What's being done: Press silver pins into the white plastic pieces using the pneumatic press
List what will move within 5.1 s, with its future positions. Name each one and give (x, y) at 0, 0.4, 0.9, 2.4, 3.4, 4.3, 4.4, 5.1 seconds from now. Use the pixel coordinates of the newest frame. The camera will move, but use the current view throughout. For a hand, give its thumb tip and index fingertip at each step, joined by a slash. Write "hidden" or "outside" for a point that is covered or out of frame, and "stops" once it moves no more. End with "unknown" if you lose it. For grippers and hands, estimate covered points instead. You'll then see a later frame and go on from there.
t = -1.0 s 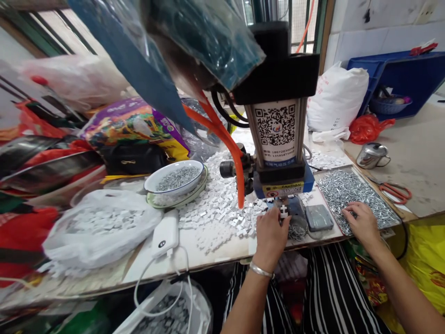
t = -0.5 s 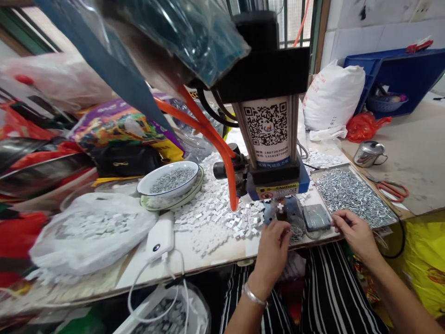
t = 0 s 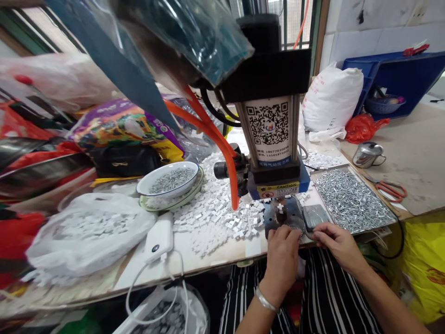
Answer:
small white plastic piece: hidden hidden hidden hidden hidden (267, 218) (276, 227) (283, 229)
silver pins: (312, 233) (304, 237) (297, 236) (299, 234) (290, 230) (289, 228) (285, 225) (286, 226)
left hand: (295, 239)/(301, 240) (298, 240)/(302, 245) (293, 238)/(296, 239) (289, 239)/(294, 241) (291, 235)/(292, 242) (270, 218)/(267, 218) (276, 225)/(273, 224) (282, 228)/(281, 228)
right hand: (315, 232)/(313, 235) (306, 238)/(304, 240) (296, 236)/(296, 238) (298, 233)/(297, 237) (290, 229)/(292, 236) (291, 228)/(289, 230) (288, 225)/(287, 228) (289, 227)/(282, 228)

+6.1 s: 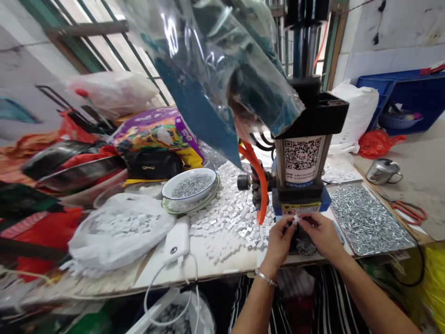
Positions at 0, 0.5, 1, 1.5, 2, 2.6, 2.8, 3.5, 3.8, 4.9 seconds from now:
silver pins: hidden hidden hidden hidden hidden (360, 230) (360, 233) (313, 248) (310, 250) (303, 252)
left hand: (295, 225)/(297, 219) (297, 225)/(298, 219) (297, 225)/(296, 217) (298, 222)/(298, 220) (297, 215)/(297, 220) (295, 233)/(296, 234) (306, 248)/(312, 246) (307, 250)/(308, 253) (307, 253)/(308, 256) (295, 246)/(297, 258)
right hand: (301, 220)/(298, 217) (299, 219)/(294, 220) (299, 222)/(290, 222) (334, 246)/(328, 240) (350, 229)/(347, 223) (358, 228)/(355, 228) (355, 232)/(353, 232) (320, 251)/(316, 253) (319, 252)/(314, 253) (313, 259)/(308, 258)

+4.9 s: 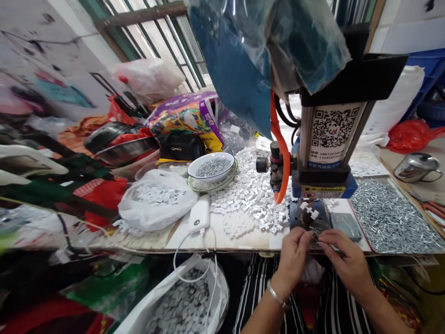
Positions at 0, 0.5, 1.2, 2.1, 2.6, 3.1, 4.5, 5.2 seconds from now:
small white plastic piece: hidden (278, 214) (309, 233) hidden hidden hidden hidden hidden
left hand: (307, 231)/(308, 243) (282, 217)/(284, 213) (312, 234)/(307, 233) (305, 210)/(299, 203) (309, 210)/(306, 201) (310, 210)/(308, 200) (312, 209)/(310, 207) (314, 201)/(309, 204)
right hand: (324, 245)/(319, 244) (323, 242)/(319, 240) (319, 236)/(311, 235) (321, 210)/(317, 206) (312, 206)/(308, 206) (313, 209)/(302, 206) (343, 238)/(339, 231) (371, 225)/(369, 222)

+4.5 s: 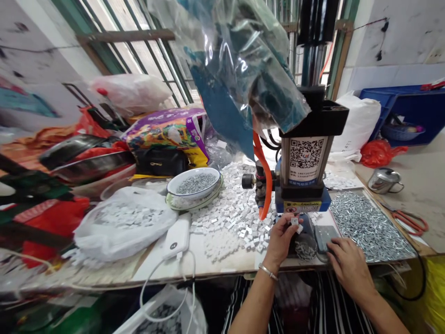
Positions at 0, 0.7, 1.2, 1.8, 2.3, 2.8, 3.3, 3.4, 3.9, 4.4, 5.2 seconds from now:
silver pins: hidden hidden hidden (321, 250) (311, 253) (316, 251) (312, 253) (313, 252) (311, 252) (310, 253) (310, 260)
left hand: (299, 225)/(297, 222) (301, 216)/(296, 220) (307, 253)/(312, 248) (303, 249)/(307, 251) (310, 253)/(310, 257) (312, 253)/(309, 262) (308, 253)/(311, 260) (306, 250)/(308, 260) (311, 253)/(309, 262) (313, 254)/(310, 263) (283, 250)/(286, 251)
right hand: (329, 252)/(326, 246) (355, 237)/(353, 234) (363, 234)/(361, 235) (325, 249)/(321, 251) (312, 253)/(311, 259) (317, 249)/(315, 254) (315, 252)/(313, 260) (316, 253)/(313, 259) (314, 252)/(313, 251) (311, 253)/(311, 253) (312, 262)/(310, 267)

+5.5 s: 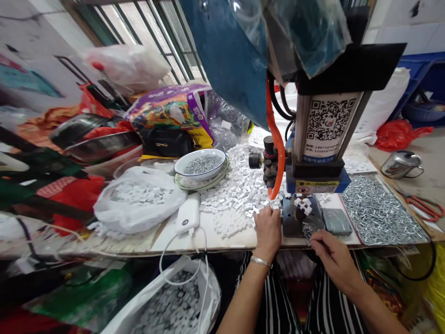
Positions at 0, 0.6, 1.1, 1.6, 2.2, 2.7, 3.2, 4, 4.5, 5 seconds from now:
silver pins: (311, 240) (307, 230) (311, 230) hidden hidden hidden hidden hidden hidden hidden
left hand: (277, 218)/(279, 217) (306, 231)/(304, 227) (309, 235)/(308, 233) (309, 228)/(306, 236) (304, 206)/(299, 199) (302, 208)/(299, 197) (303, 205)/(302, 201) (298, 215)/(295, 211) (297, 207)/(295, 207) (292, 210)/(297, 206)
right hand: (314, 242)/(311, 247) (312, 231)/(306, 235) (315, 231)/(309, 235) (314, 236)/(303, 227) (306, 202)/(302, 200) (305, 206)/(295, 205) (336, 226)/(326, 221) (362, 227)/(354, 224) (357, 222)/(354, 218) (359, 218)/(356, 221)

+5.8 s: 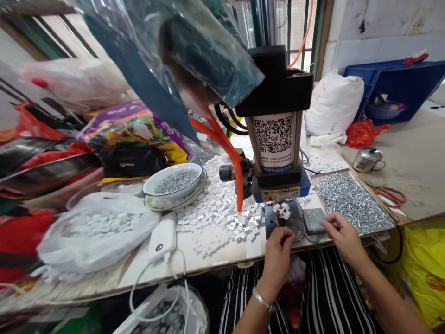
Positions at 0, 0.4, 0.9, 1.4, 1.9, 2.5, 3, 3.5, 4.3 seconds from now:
silver pins: (323, 223) (294, 236) (292, 238) (293, 242) (294, 243) (288, 238) (289, 237) hidden hidden
left hand: (292, 237)/(294, 239) (293, 240)/(296, 240) (295, 242)/(296, 247) (258, 225)/(264, 219) (259, 222)/(264, 219) (287, 247)/(292, 239) (288, 245)/(291, 238) (287, 238)/(288, 237) (283, 214)/(279, 207)
right hand: (323, 221)/(326, 226) (299, 236)/(294, 238) (294, 239)/(290, 242) (296, 242)/(295, 246) (296, 243)/(294, 248) (291, 239)/(288, 244) (295, 239)/(289, 242) (294, 244)/(285, 240) (285, 209)/(281, 209)

